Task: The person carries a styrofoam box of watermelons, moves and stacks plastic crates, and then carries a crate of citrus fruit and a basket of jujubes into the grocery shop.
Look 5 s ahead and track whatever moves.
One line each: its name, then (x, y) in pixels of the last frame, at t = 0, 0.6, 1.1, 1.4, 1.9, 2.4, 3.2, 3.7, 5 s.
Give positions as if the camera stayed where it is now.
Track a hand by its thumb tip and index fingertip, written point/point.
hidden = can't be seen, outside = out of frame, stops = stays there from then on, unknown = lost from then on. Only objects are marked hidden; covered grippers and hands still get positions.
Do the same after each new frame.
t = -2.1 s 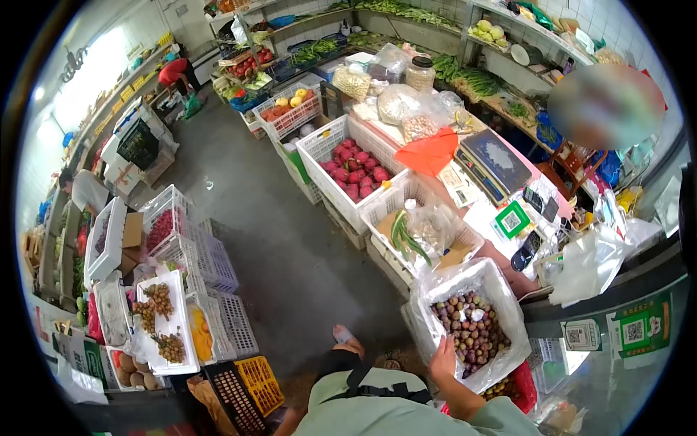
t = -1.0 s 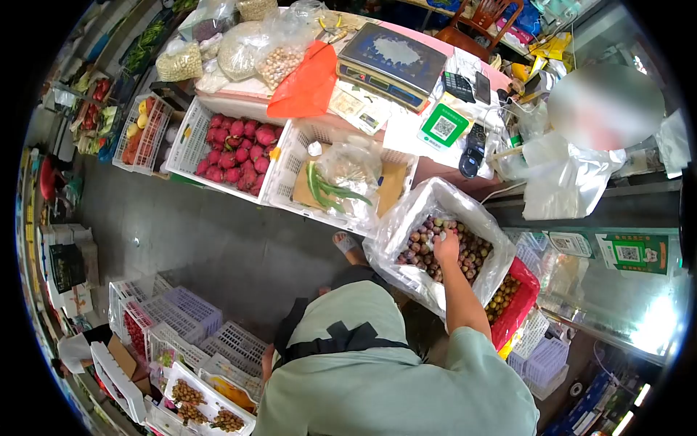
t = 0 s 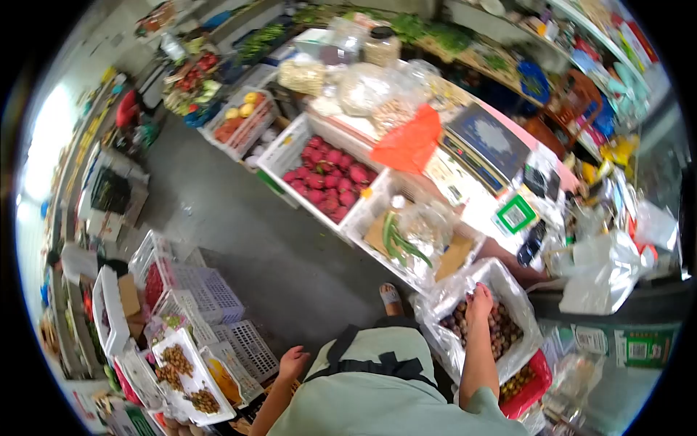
red plastic bag: (409, 142) (409, 142) (409, 142) (409, 142) (409, 142) (412, 129) (418, 131) (421, 131) hidden
left hand: (308, 356)/(303, 347) (312, 388)/(313, 391) (254, 320)/(278, 315) (275, 292)/(302, 292) (276, 311)/(274, 312) (271, 302)/(272, 295) (277, 295)/(274, 300) (292, 329)/(291, 335) (357, 398)/(364, 394)
right hand: (478, 287)/(479, 284) (376, 267)/(375, 259) (267, 352)/(262, 347) (297, 314)/(289, 307) (403, 181)/(408, 173) (415, 127)/(414, 126) (406, 137)/(399, 136) (402, 145)/(406, 142) (226, 365)/(227, 365)

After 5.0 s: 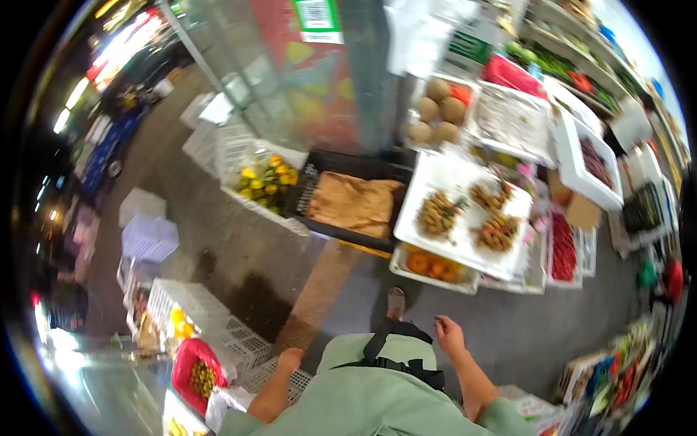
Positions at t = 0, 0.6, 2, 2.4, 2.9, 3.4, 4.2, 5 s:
white plastic crate of citrus fruit: (265, 185) (265, 185) (267, 171) (257, 180) (263, 193) (249, 206) (217, 230) (246, 326)
left hand: (303, 351)/(301, 352) (316, 357)/(320, 357) (197, 207)/(199, 209) (214, 179)/(216, 175) (245, 157)/(245, 161) (234, 182)/(233, 184) (215, 184)/(212, 184) (258, 262)/(253, 254)
right hand: (436, 324)/(437, 319) (306, 268)/(305, 261) (293, 202)/(307, 216) (265, 219)/(277, 234) (283, 219)/(286, 230) (286, 250)/(290, 256) (225, 309)/(224, 312) (237, 381)/(233, 378)

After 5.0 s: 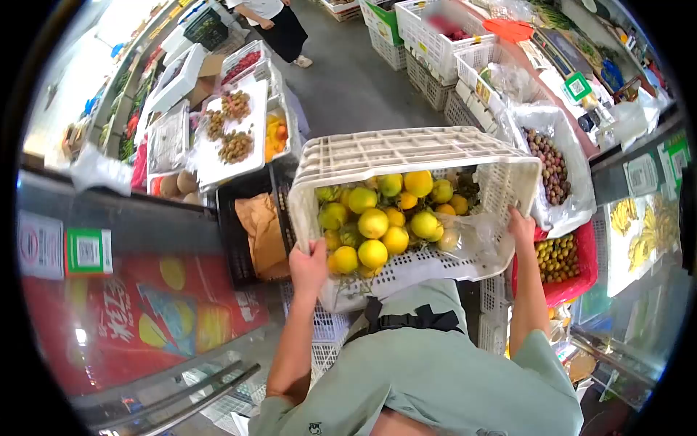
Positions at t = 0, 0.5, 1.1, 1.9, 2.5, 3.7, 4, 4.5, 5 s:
white plastic crate of citrus fruit: (412, 216) (377, 96) (330, 5) outside outside outside outside outside outside
left hand: (321, 241)/(318, 254) (303, 144)/(301, 152) (277, 45)/(278, 49) (256, 39)/(257, 39) (263, 29)/(265, 33) outside outside outside unknown
right hand: (510, 211)/(511, 219) (493, 121)/(497, 127) (426, 24)/(429, 28) (373, 7)/(374, 8) (371, 15)/(371, 17) outside outside outside unknown

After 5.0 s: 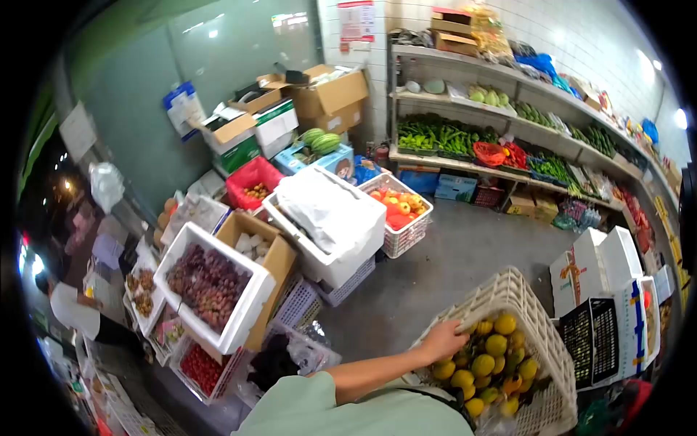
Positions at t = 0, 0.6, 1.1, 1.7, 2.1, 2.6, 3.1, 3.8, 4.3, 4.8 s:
white plastic crate of citrus fruit: (512, 374) (556, 234) (567, 200) (582, 212) (574, 234) (564, 259) (552, 276) (553, 288) (553, 288) hidden

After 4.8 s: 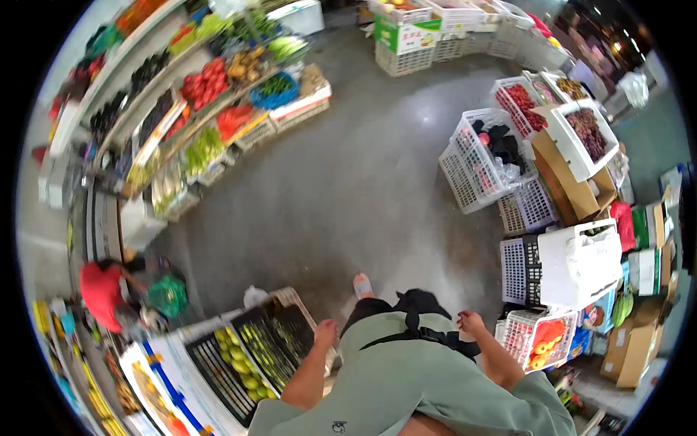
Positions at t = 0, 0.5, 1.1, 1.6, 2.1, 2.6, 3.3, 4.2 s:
left hand: (333, 321)/(334, 319) (315, 174)/(315, 177) (380, 103)/(379, 107) (412, 22)/(411, 24) (447, 25)/(445, 27) (497, 24)/(496, 25) (523, 17)/(522, 18) (529, 17)/(526, 16)
right hand: (461, 315)/(458, 315) (430, 252)/(428, 255) (480, 91)/(478, 97) (464, 90)/(462, 94) (518, 49)/(516, 52) (516, 59)/(516, 63) (558, 64)/(557, 65) (546, 33)/(546, 36)

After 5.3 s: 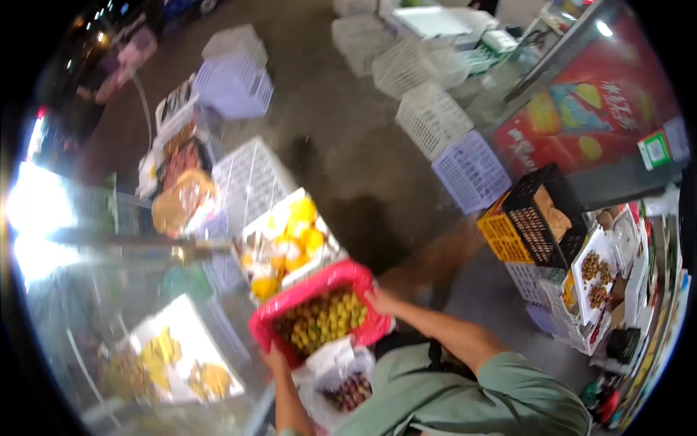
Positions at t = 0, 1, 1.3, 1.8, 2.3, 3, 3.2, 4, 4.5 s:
red-lined basket of jujubes: (320, 317) (331, 309) (370, 295) (471, 328) (532, 366) (559, 404) (563, 413) (597, 385) (621, 354)
left hand: (273, 339)/(269, 337) (281, 337)/(279, 328) (317, 301)/(310, 292) (435, 318)/(430, 316) (543, 348)/(541, 342) (581, 384)/(581, 381) (584, 404)/(585, 401) (612, 376)/(612, 371) (631, 346)/(631, 341)
right hand: (364, 291)/(368, 281) (396, 304)/(396, 302) (431, 298)/(427, 296) (516, 334)/(511, 331) (523, 389)/(521, 386) (535, 430)/(533, 428) (536, 432)/(533, 429) (582, 405)/(579, 404) (612, 371)/(610, 370)

